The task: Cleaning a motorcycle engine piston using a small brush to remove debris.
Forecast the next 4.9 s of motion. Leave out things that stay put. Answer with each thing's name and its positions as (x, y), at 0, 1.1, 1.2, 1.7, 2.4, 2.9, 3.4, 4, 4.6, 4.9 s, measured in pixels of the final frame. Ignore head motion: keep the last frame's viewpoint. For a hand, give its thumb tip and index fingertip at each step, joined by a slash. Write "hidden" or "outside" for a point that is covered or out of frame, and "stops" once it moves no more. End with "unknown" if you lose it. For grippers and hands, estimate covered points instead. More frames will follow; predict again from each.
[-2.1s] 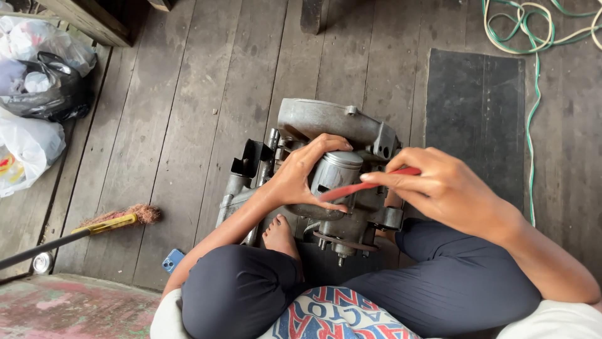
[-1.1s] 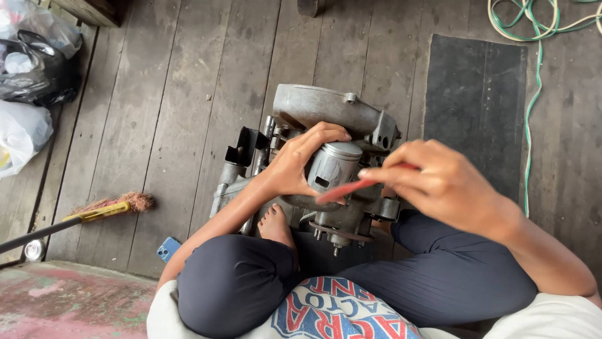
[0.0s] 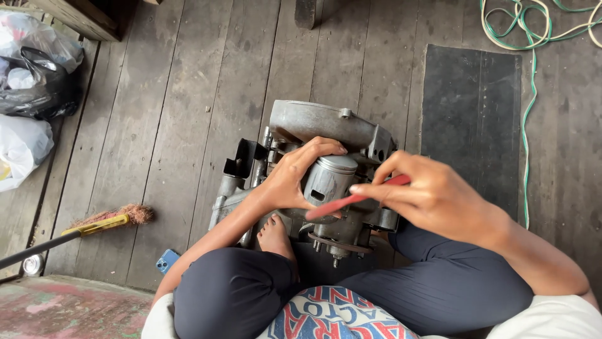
red toothbrush: (358, 197) (388, 169) (383, 176) (365, 185) (344, 200) (336, 182) (333, 189) (367, 157) (345, 180) (361, 154)
left hand: (336, 214)/(341, 152) (340, 213)/(342, 153) (338, 213)/(341, 153) (338, 213)/(338, 155) (339, 214)/(334, 160) (330, 215)/(328, 159) (328, 212)/(319, 154) (334, 200)/(314, 143) stops
right hand: (385, 198)/(359, 189) (405, 180)/(383, 167) (401, 186)/(379, 173) (390, 190)/(373, 173) (372, 195)/(360, 195) (367, 182)/(350, 172) (357, 188)/(349, 175) (381, 159)/(384, 147) (367, 179)/(365, 169) (376, 163)/(377, 151)

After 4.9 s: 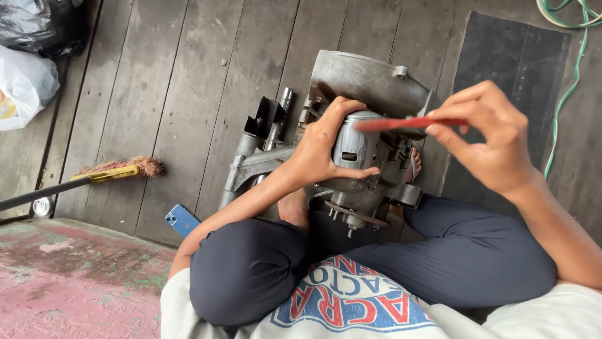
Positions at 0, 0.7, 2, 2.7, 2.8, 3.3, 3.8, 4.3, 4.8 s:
red toothbrush: (412, 122) (421, 121) (401, 155) (401, 157) (410, 142) (426, 126) (406, 154) (432, 125) (415, 154)
right hand: (426, 133)/(431, 120) (437, 133)/(441, 120) (426, 156)/(422, 143) (429, 154)/(423, 140) (435, 144)/(432, 129) (439, 139)/(442, 122) (433, 154)/(428, 139) (440, 140)/(443, 123) (435, 159)/(432, 143)

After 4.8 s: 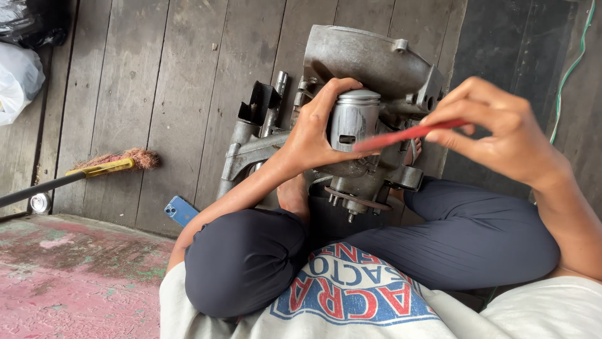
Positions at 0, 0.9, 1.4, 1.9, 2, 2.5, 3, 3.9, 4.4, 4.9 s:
red toothbrush: (413, 133) (433, 98) (405, 134) (419, 110) (419, 104) (404, 135) (411, 118) (393, 148) (395, 137) (398, 123)
right hand: (433, 137)/(430, 120) (442, 113)/(450, 95) (427, 137)/(425, 119) (433, 119)/(434, 103) (432, 115)/(434, 100) (430, 138)/(424, 124) (432, 127)/(431, 111) (412, 148)/(402, 140) (412, 137)/(408, 125) (416, 125)/(413, 117)

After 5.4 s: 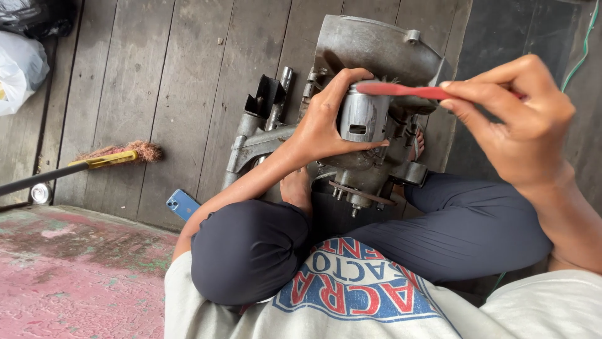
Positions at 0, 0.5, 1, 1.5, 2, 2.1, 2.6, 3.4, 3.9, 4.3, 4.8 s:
red toothbrush: (435, 92) (391, 102) (389, 115) (382, 128) (366, 149) (362, 175) (385, 142) (369, 183) (386, 121) (417, 132) (420, 152)
right hand: (441, 102)/(445, 89) (408, 106)/(400, 99) (408, 125)/(397, 113) (399, 134)/(390, 121) (387, 160)/(368, 153) (387, 171)/(366, 164) (405, 154)/(393, 143) (391, 178)/(376, 171) (397, 134)/(384, 122) (428, 144)/(433, 126) (429, 159)/(428, 144)

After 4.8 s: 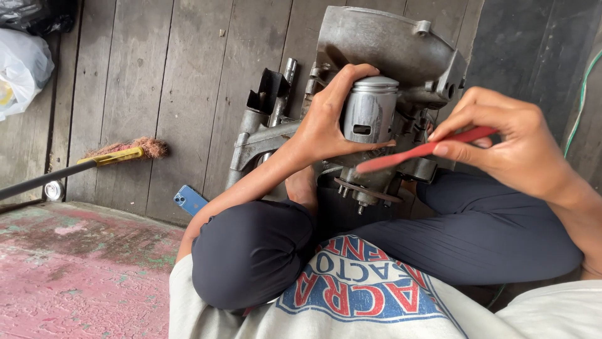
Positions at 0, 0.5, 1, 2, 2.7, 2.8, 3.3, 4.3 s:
red toothbrush: (428, 149) (434, 101) (418, 127) (437, 87) (417, 128) (435, 109) (435, 93) (426, 110)
right hand: (438, 156)/(436, 141) (441, 109)/(443, 96) (434, 130)/(432, 114) (438, 93)/(445, 81) (434, 126)/(431, 112) (445, 112)/(445, 98) (445, 95)/(448, 82) (442, 109)/(443, 96)

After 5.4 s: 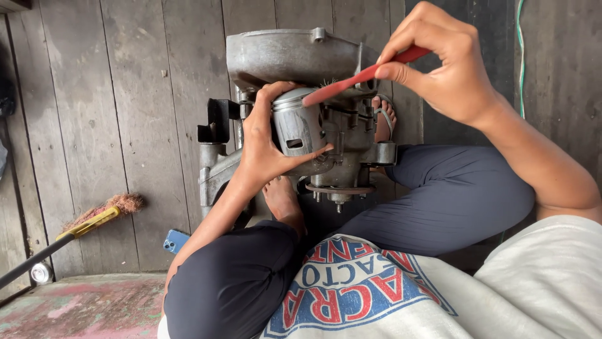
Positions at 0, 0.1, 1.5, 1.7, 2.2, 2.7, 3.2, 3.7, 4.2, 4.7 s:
red toothbrush: (367, 73) (355, 96) (358, 75) (342, 122) (362, 80) (345, 117) (345, 96) (348, 89) (336, 125) (342, 98)
right hand: (370, 82)/(380, 68) (365, 97)/(372, 85) (364, 81)/(369, 69) (357, 113)/(354, 105) (369, 86)/(371, 79) (358, 110)/(356, 102) (358, 93)/(359, 84) (359, 93)/(358, 82) (347, 114)/(345, 109) (355, 97)/(354, 88)

